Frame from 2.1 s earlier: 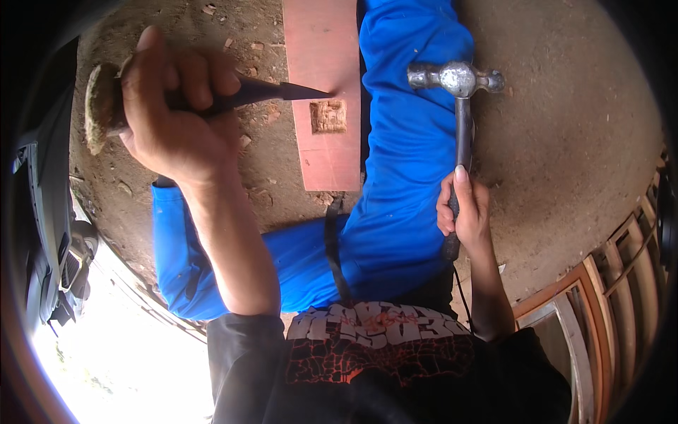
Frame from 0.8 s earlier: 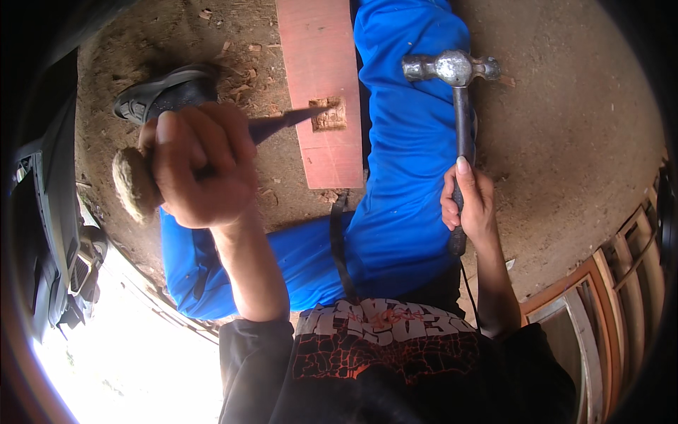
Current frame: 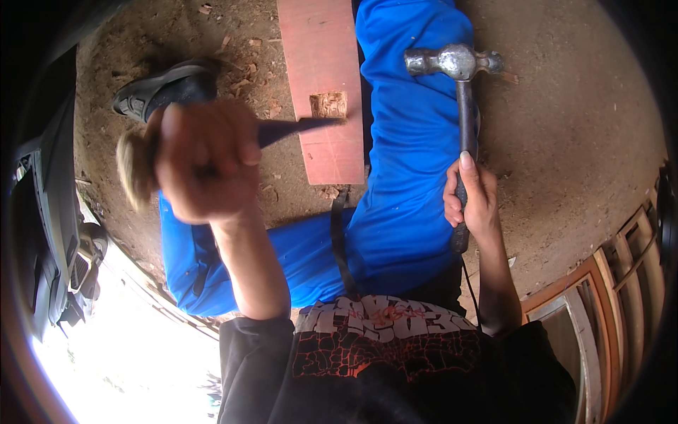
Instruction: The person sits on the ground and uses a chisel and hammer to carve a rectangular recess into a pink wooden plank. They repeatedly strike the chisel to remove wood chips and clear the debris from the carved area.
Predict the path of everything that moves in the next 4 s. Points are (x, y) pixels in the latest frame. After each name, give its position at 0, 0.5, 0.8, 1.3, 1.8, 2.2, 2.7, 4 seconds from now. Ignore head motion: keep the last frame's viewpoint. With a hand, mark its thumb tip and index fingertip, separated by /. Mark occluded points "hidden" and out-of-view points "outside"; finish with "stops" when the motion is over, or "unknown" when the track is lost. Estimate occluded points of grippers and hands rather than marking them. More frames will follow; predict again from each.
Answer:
wood-handled chisel with mushroomed end: (228, 143) (217, 137) (233, 148) (205, 102) (196, 110) (219, 84) (311, 16) (343, 0)
left hand: (165, 123)/(189, 169) (160, 121)/(186, 165) (166, 129)/(191, 169) (217, 71)/(171, 63) (155, 104)/(159, 73) (208, 59)/(209, 38) outside outside

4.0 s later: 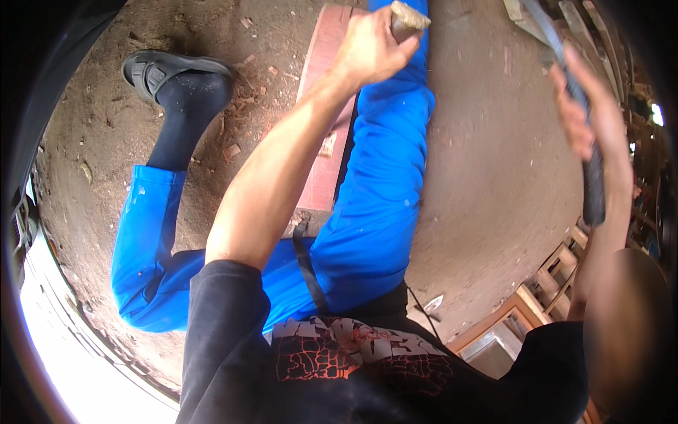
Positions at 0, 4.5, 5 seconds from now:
wood-handled chisel with mushroomed end: (371, 66) (351, 108) (359, 109)
ball-peen hammer with black grip: (569, 74) hidden (540, 113)
left hand: (414, 33)/(404, 20) (399, 53)/(383, 65) (389, 58)/(374, 69)

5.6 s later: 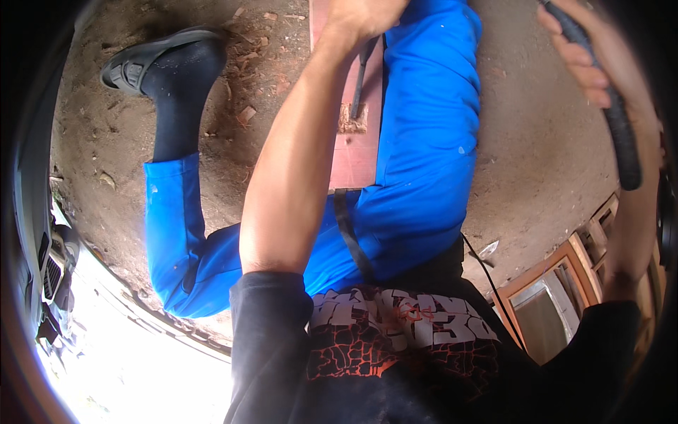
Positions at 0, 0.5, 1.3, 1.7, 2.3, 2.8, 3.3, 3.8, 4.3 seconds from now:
wood-handled chisel with mushroomed end: (369, 45) (267, 31) (326, 53) (345, 50) (376, 25) (407, 1) (402, 3) (413, 1) (398, 9)
ball-peen hammer with black grip: (577, 37) (512, 78) (476, 89) (478, 80) hidden hidden hidden hidden hidden
left hand: outside outside (338, 13)/(332, 29) (379, 11)/(379, 32) outside outside outside outside/(418, 4) outside
right hand: outside/(555, 20) (510, 73)/(497, 100) (472, 81)/(465, 105) (473, 80)/(466, 108) unknown

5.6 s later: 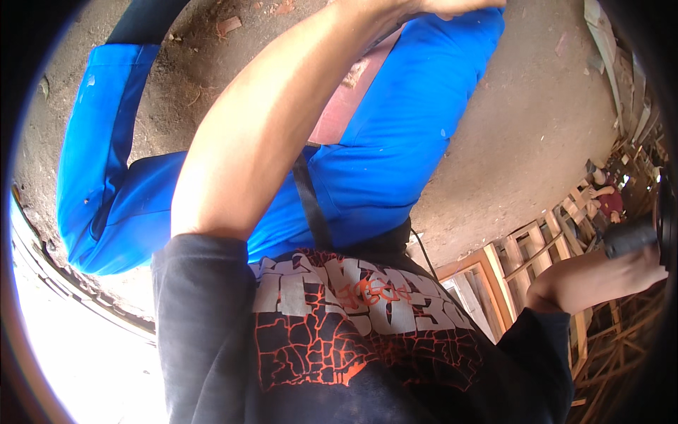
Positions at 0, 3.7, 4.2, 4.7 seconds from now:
wood-handled chisel with mushroomed end: (387, 32) (373, 53) (364, 60) (364, 59)
left hand: outside (493, 3)/(468, 13) (485, 7)/(461, 16) (477, 3)/(452, 7)

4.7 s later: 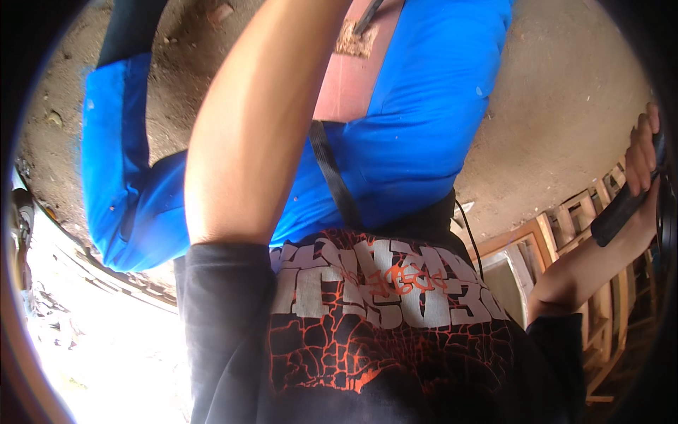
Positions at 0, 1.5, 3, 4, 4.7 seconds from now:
wood-handled chisel with mushroomed end: (370, 13) outside (383, 71) (474, 34) (466, 32)
ball-peen hammer with black grip: (646, 175) (496, 81) (510, 57) stops
left hand: outside outside (424, 104)/(412, 54) (344, 49)/(347, 41) (349, 52)/(351, 38)

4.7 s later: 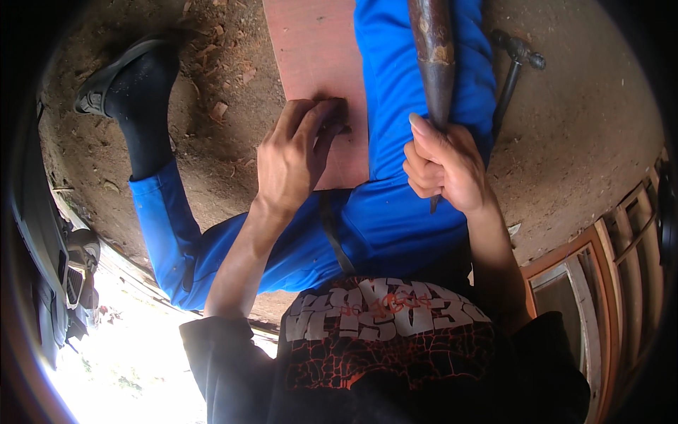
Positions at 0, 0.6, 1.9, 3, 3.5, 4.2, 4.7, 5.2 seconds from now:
left hand: (336, 124)/(333, 110) (328, 127)/(333, 112) (336, 132)/(323, 125) (331, 129)/(331, 120) (326, 124)/(327, 119) (326, 134)/(329, 113) (336, 145)/(339, 118) (336, 136)/(337, 116)
right hand: (416, 116)/(449, 162) (412, 116)/(445, 162) (404, 118)/(431, 157) (403, 119)/(432, 157) (430, 99)/(438, 151) (438, 95)/(442, 149) (436, 96)/(440, 148) (444, 87)/(441, 146)

